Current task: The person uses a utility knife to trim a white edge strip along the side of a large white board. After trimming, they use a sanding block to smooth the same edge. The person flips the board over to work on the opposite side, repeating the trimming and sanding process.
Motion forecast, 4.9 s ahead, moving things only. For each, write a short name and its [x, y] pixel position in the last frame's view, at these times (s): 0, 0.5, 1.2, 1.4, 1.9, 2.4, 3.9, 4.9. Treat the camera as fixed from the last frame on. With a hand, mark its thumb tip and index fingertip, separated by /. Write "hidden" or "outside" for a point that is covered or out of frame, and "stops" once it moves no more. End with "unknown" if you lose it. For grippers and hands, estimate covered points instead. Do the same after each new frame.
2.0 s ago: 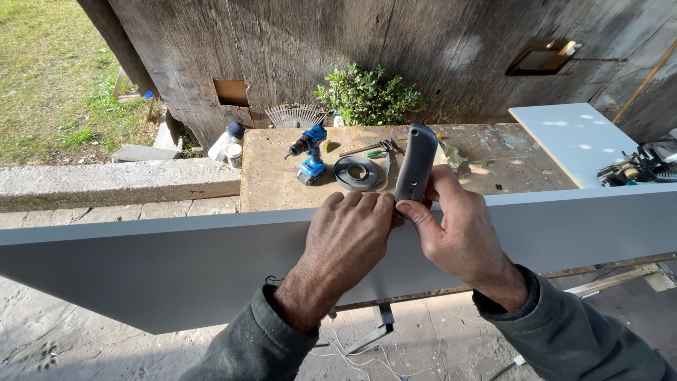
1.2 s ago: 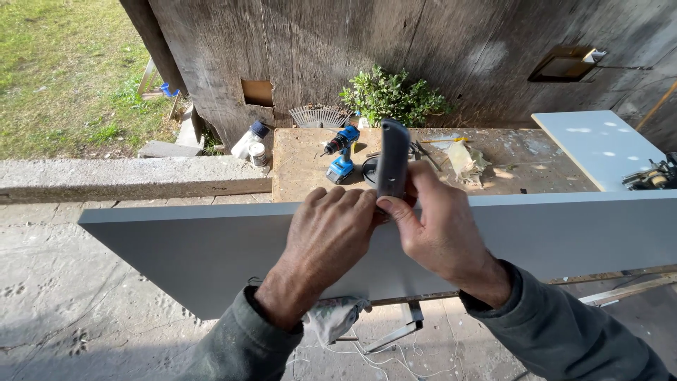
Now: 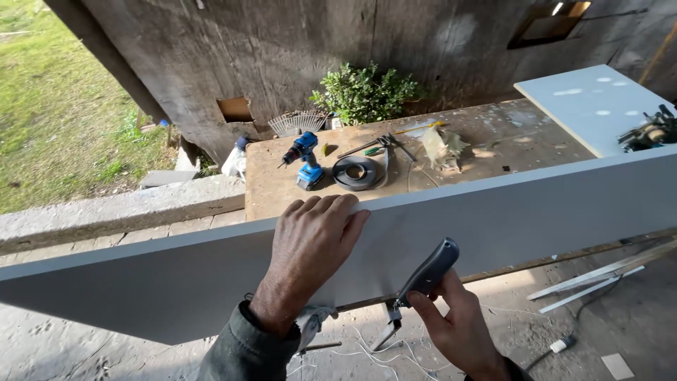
gray utility knife: [429, 271] [480, 272] [464, 157] [466, 157] [448, 155] [438, 156] [124, 213] [331, 336]
left hand: [365, 214]/[350, 212] [446, 203]/[423, 197] [435, 214]/[386, 201] [435, 212]/[386, 209] [429, 207]/[392, 204] [421, 207]/[393, 208] [172, 257]/[158, 243] [246, 259]/[225, 255]
right hand: [413, 293]/[421, 269] [465, 293]/[468, 276] [447, 192]/[453, 176] [446, 191]/[454, 170] [435, 189]/[446, 168] [428, 193]/[439, 175] [132, 248]/[145, 228] [316, 356]/[324, 338]

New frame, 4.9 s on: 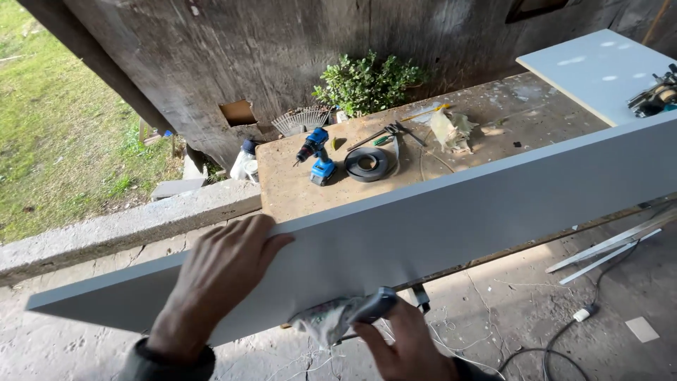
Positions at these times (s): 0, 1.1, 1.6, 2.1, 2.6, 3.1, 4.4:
gray utility knife: [372, 308] hidden hidden hidden [676, 255] outside outside
left hand: [287, 241]/[265, 241] [623, 125]/[591, 127] [534, 136]/[506, 138] [378, 208]/[353, 199] [515, 249]/[510, 229] outside outside

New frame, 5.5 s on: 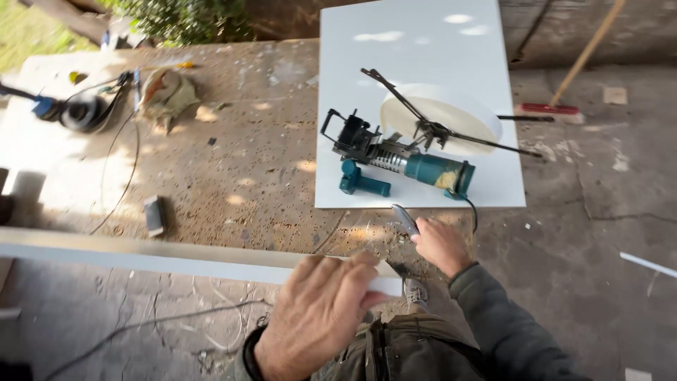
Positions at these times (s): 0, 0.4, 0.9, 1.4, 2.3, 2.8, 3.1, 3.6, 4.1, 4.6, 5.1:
gray utility knife: [406, 220] [377, 244] [374, 257] hidden hidden hidden hidden hidden hidden hidden hidden
wooden sanding block with black sandpaper: [154, 216] [154, 216] [154, 216] hidden hidden hidden hidden [86, 270] [18, 295] outside [20, 380]
left hand: [381, 293]/[364, 266] [318, 308]/[322, 297] [205, 245]/[205, 285] [331, 370]/[301, 330] outside outside outside outside [40, 308]/[55, 304] [9, 322]/[28, 308] [63, 365]/[77, 349]
right hand: [413, 239]/[422, 233] [392, 251]/[393, 243] [382, 288]/[385, 288] [358, 365]/[354, 344] [177, 302]/[174, 275] [157, 264]/[171, 235] [137, 258]/[154, 230] [146, 270]/[130, 260] [90, 314]/[82, 302] [21, 344]/[51, 309] outside/[93, 337]

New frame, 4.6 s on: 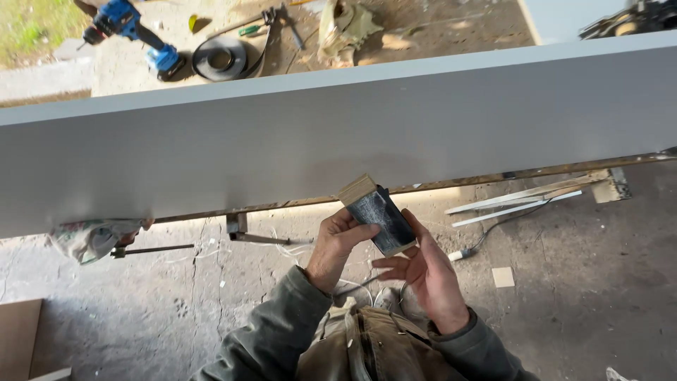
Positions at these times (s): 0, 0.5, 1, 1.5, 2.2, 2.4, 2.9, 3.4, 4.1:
wooden sanding block with black sandpaper: [378, 217] [537, 223] outside outside outside outside outside [655, 29] [617, 39]
left hand: [376, 228]/[381, 214] [522, 230]/[526, 213] outside outside [524, 101]/[485, 61] [593, 76]/[536, 49] outside/[637, 11] [618, 47]/[549, 33] outside/[612, 45]
right hand: [429, 236]/[405, 211] [614, 216]/[561, 188] outside outside outside outside outside outside outside

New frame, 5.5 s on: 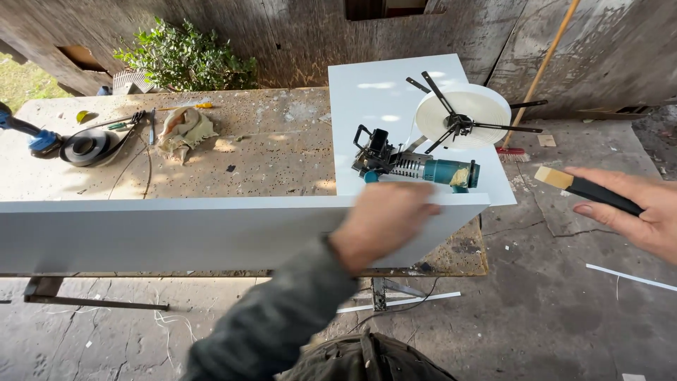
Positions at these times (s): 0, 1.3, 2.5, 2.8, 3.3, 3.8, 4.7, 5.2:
wooden sanding block with black sandpaper: [588, 190] [309, 186] [243, 183] outside [122, 173] [114, 176] [26, 172] outside
left hand: [435, 210]/[424, 204] [284, 211]/[256, 192] [30, 209]/outside [23, 206]/outside outside outside outside outside
right hand: [575, 206]/[570, 170] [310, 207]/[293, 174] [244, 204]/[225, 176] [12, 198]/outside [124, 194]/[116, 167] [113, 195]/[106, 171] [21, 191]/[25, 166] outside

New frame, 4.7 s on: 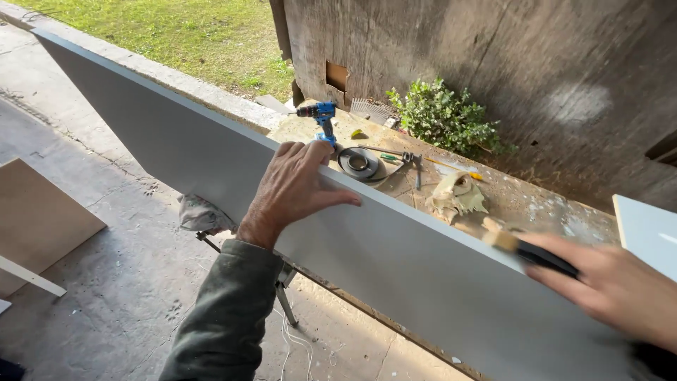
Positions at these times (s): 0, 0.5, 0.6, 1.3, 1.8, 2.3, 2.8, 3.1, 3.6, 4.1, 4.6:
wooden sanding block with black sandpaper: [533, 254] [307, 147] [298, 143] [217, 103] [297, 139] [238, 122] [98, 54] [178, 95] [70, 43] [89, 55] [146, 88]
left hand: [360, 206]/[331, 154] [312, 181]/[282, 135] [295, 172]/[266, 131] [215, 132]/[189, 95] [187, 120]/[165, 82] [125, 97]/[100, 63] [114, 87]/[81, 46] [106, 88]/[75, 46] [115, 89]/[51, 33] [112, 93]/[52, 37] [106, 94]/[50, 31]
right hand: [521, 271]/[511, 239] [313, 167]/[316, 147] [298, 161]/[300, 140] [218, 118]/[226, 105] [290, 160]/[296, 143] [233, 133]/[238, 116] [101, 69]/[115, 61] [164, 110]/[176, 99] [66, 53]/[82, 45] [86, 70]/[101, 57] [131, 99]/[145, 85]

